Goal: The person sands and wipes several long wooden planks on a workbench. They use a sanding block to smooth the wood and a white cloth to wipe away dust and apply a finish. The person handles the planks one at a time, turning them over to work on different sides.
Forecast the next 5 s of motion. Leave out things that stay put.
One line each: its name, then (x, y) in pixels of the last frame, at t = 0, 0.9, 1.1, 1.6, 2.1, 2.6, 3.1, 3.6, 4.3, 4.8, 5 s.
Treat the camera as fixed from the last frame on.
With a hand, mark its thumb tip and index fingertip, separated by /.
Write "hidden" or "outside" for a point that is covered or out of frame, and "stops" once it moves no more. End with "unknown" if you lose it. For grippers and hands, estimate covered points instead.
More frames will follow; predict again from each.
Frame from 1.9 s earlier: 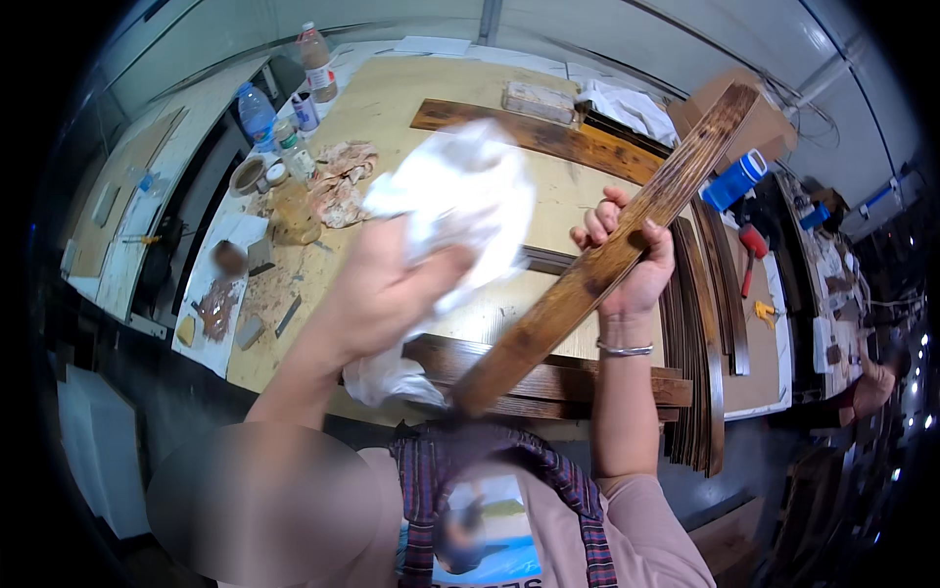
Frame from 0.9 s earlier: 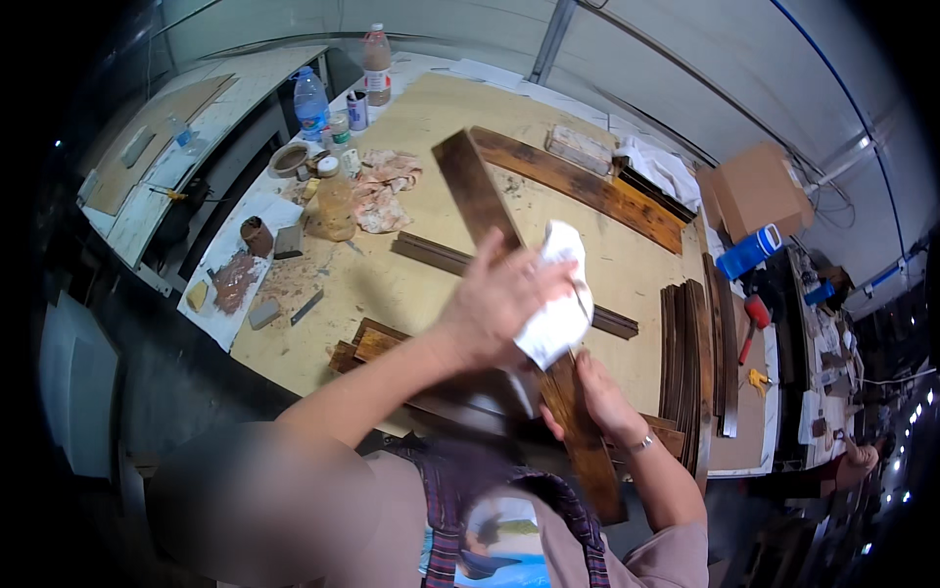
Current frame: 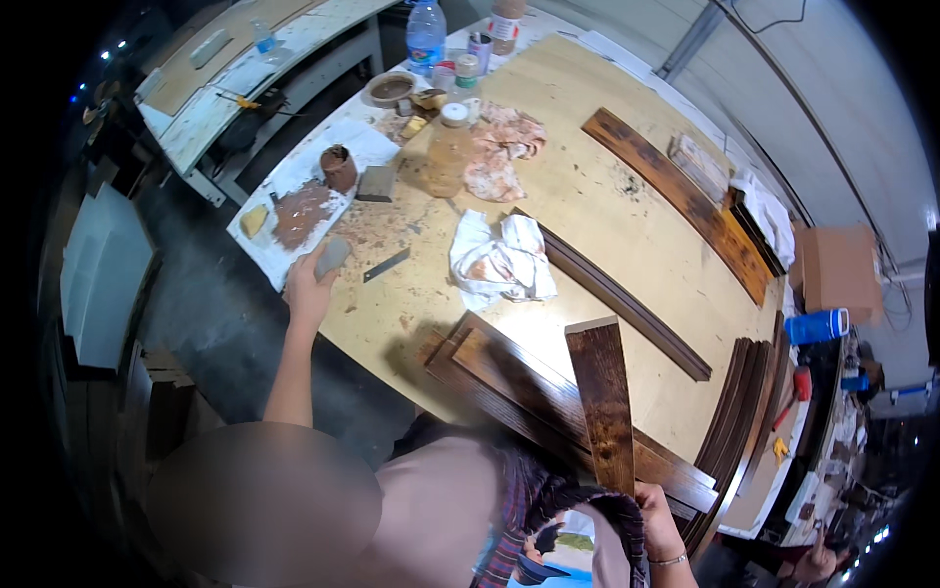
gray sanding block: (332, 257) (604, 368) (603, 327) (657, 362) (375, 228) (291, 228) (284, 235) (431, 234) (648, 347) (654, 396) (654, 434)
long dark-stained wooden plank: (607, 419) (590, 449) (576, 446) (622, 441) (639, 438) (648, 436) (629, 438) (604, 441) (622, 448) (764, 505) (743, 473)
left hand: (336, 278)/(331, 248) (554, 360)/(600, 351) (555, 337)/(596, 322) (624, 370)/(636, 333) (383, 243)/(373, 219) (295, 237)/(278, 225) (294, 248)/(277, 237) (409, 259)/(410, 230) (621, 359)/(621, 329) (609, 400)/(626, 361) (612, 437)/(639, 404)
right hand: (617, 514)/(605, 497) (586, 520)/(601, 494) (586, 517)/(600, 500) (583, 506)/(591, 484) (584, 501)/(584, 489) (559, 496)/(557, 487) (556, 505)/(554, 497) (582, 518)/(578, 508) (590, 517)/(589, 513) (837, 526)/(832, 514) (817, 497)/(809, 486)

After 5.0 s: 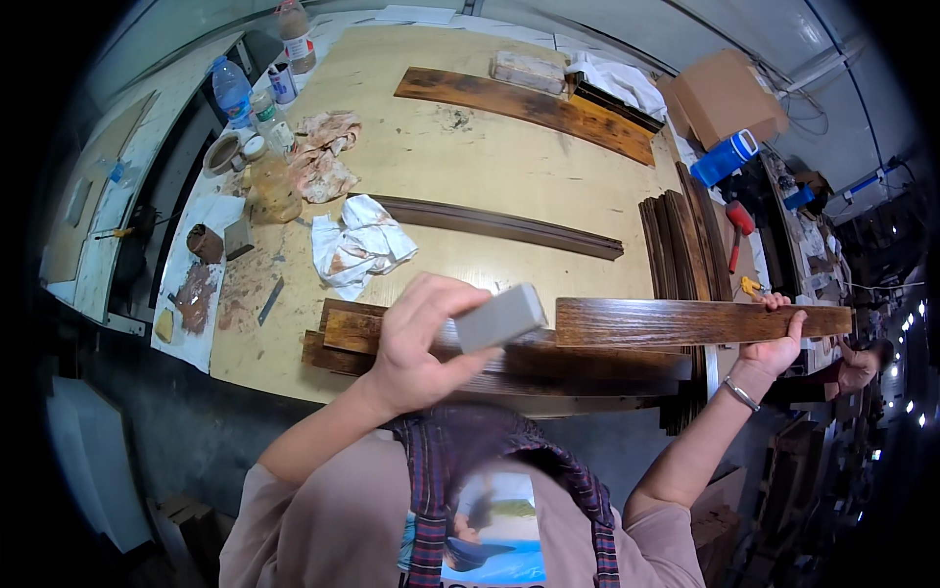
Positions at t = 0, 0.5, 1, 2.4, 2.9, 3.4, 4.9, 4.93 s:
gray sanding block: (499, 319) (492, 291) (448, 259) (364, 268) (222, 280) (242, 280) (312, 284) (308, 287)
long dark-stained wooden plank: (705, 322) (670, 313) (679, 310) (689, 321) (445, 262) (445, 304) (441, 328) (441, 328)
left hand: (488, 347)/(485, 299) (474, 310)/(471, 270) (446, 284)/(438, 248) (361, 294)/(349, 258) (221, 299)/(213, 279) (241, 298)/(233, 276) (310, 313)/(295, 277) (305, 314)/(290, 278)
right hand: (805, 308)/(787, 301) (771, 292)/(752, 285) (775, 289)/(748, 276) (805, 282)/(788, 242) (538, 335)/(555, 277) (506, 340)/(518, 295) (521, 248)/(526, 233) (520, 246)/(523, 233)

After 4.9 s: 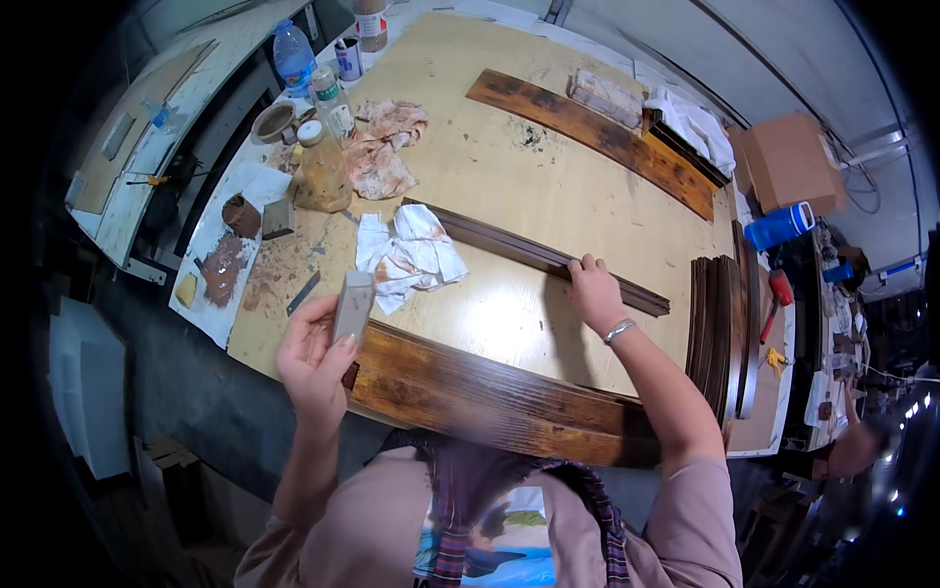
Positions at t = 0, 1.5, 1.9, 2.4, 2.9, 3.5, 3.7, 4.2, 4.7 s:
gray sanding block: (352, 309) (436, 352) (426, 359) (407, 324) (511, 295) (549, 442) (527, 366) (486, 333) (521, 397)
long dark-stained wooden plank: (538, 257) (582, 399) (577, 417) (591, 401) (745, 374) (717, 350) (706, 354) (716, 346) (701, 348)
left hand: (346, 338)/(334, 295) (419, 350)/(436, 303) (411, 358)/(433, 309) (417, 342)/(410, 277) (505, 309)/(507, 263) (527, 438)/(551, 401) (510, 379)/(520, 337) (473, 348)/(465, 298) (503, 400)/(507, 351)
right hand: (570, 287)/(577, 274) (647, 460)/(657, 438) (640, 463)/(660, 451) (631, 491)/(637, 464) (673, 500)/(678, 453) (806, 329)/(784, 312) (793, 334)/(772, 318) (803, 319)/(780, 305) (796, 329)/(769, 317)

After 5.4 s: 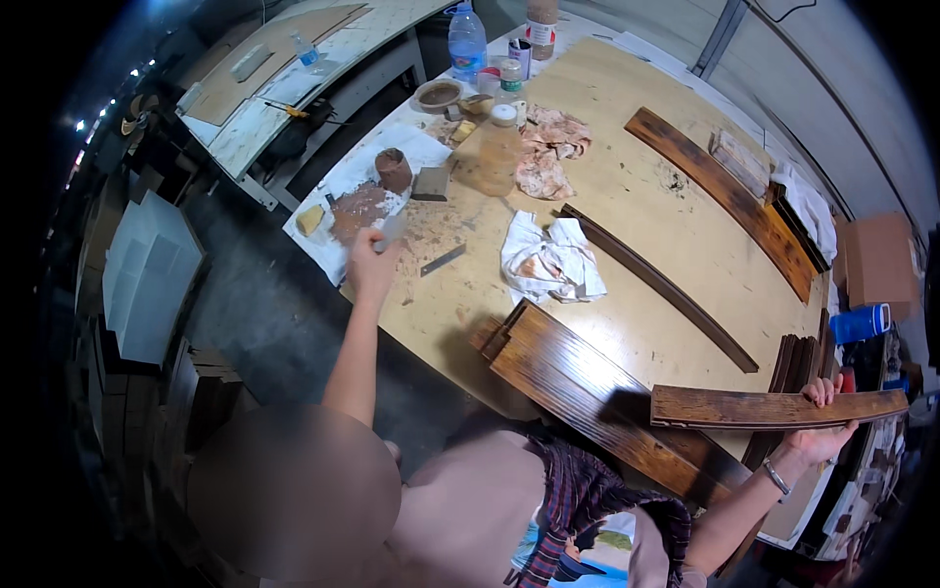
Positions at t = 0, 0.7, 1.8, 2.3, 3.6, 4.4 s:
stained white cloth: (551, 260) (566, 263) (763, 390) (747, 427) (776, 362) (468, 174)
gray sanding block: (388, 234) (364, 241) (364, 241) (364, 241) (364, 241) hidden
long dark-stained wooden plank: (783, 410) (768, 367) (814, 395) (816, 384) (816, 384) (707, 440)
left hand: (398, 244)/(385, 239) (529, 274)/(549, 238) (709, 394)/(714, 382) (714, 425)/(702, 417) (702, 318)/(720, 308) (439, 118)/(455, 109)
right hand: (856, 411)/(841, 376) (853, 378)/(845, 359) (859, 390)/(849, 373) (839, 360)/(824, 341) (830, 368)/(799, 357) (711, 482)/(710, 470)

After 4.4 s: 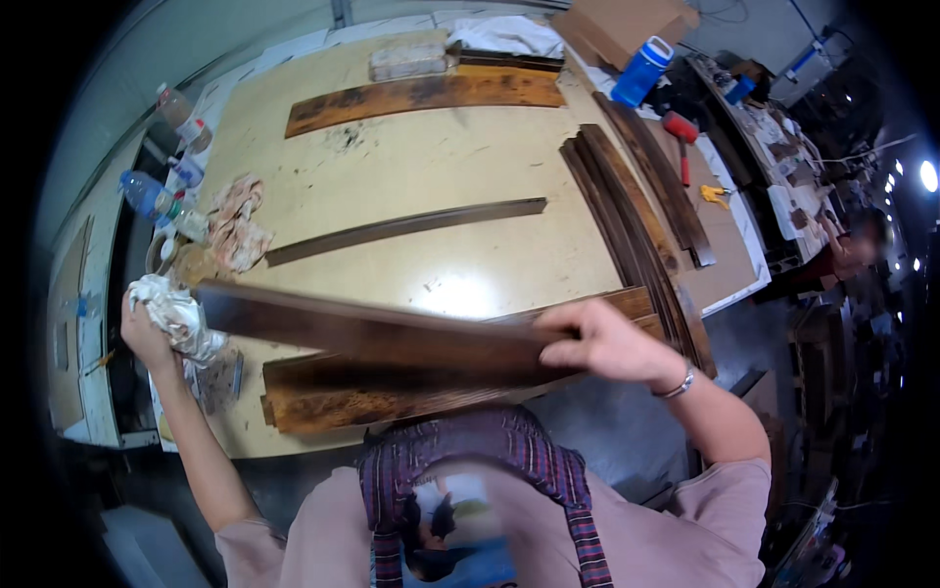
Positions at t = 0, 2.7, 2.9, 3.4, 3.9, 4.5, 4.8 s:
stained white cloth: (176, 316) (372, 253) (283, 204) (311, 178) (371, 172) (350, 265) (353, 173)
long dark-stained wooden plank: (407, 223) (444, 312) (464, 347) (406, 211) (531, 117) (645, 208) (621, 219)
left hand: (146, 292)/(149, 274) (427, 309)/(435, 258) (341, 234)/(336, 202) (327, 104)/(363, 101) (442, 194)/(440, 150) (380, 324)/(385, 294) (393, 228)/(403, 142)
right hand: (547, 359)/(542, 346) (464, 351)/(472, 349) (500, 385)/(505, 377) (441, 270)/(444, 256) (577, 164)/(543, 151) (697, 186)/(673, 184) (673, 185)/(647, 178)

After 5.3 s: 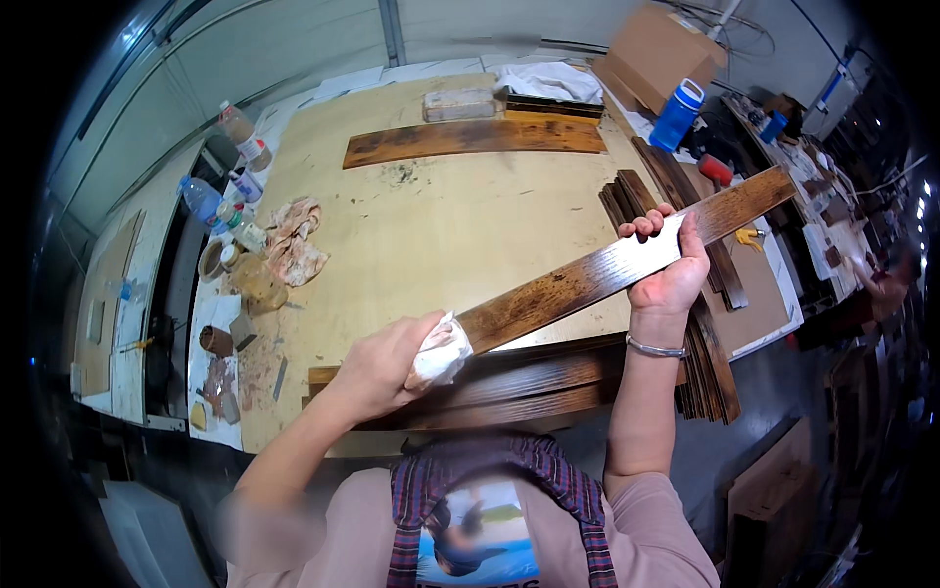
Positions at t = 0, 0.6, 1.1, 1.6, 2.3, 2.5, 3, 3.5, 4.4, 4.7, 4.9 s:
stained white cloth: (441, 350) (408, 319) (384, 309) stops
gray sanding block: (229, 407) (229, 407) (229, 407) (229, 402) (342, 363) (316, 335) (323, 327) (304, 331) (302, 304) (313, 316) (357, 342)
long dark-stained wooden plank: (617, 266) (588, 250) (552, 254) (544, 237) (533, 241) (544, 247) (552, 246) (668, 174) (554, 332) (533, 401) (539, 423)
left hand: (431, 376)/(440, 317) (405, 342)/(394, 295) (364, 326)/(359, 300) (236, 405)/(224, 402) (387, 380)/(364, 345) (369, 357)/(342, 321) (358, 342)/(337, 308) (319, 354)/(302, 322) (317, 328)/(306, 296) (334, 347)/(327, 304) (362, 365)/(368, 325)
right hand: (695, 212)/(665, 208) (607, 209)/(576, 214) (572, 207)/(542, 214) (547, 202)/(527, 209) (548, 200)/(524, 209) (559, 206)/(535, 214) (565, 203)/(541, 211) (633, 270)/(626, 258) (588, 425)/(596, 390) (587, 458)/(606, 438) (573, 459)/(589, 440)

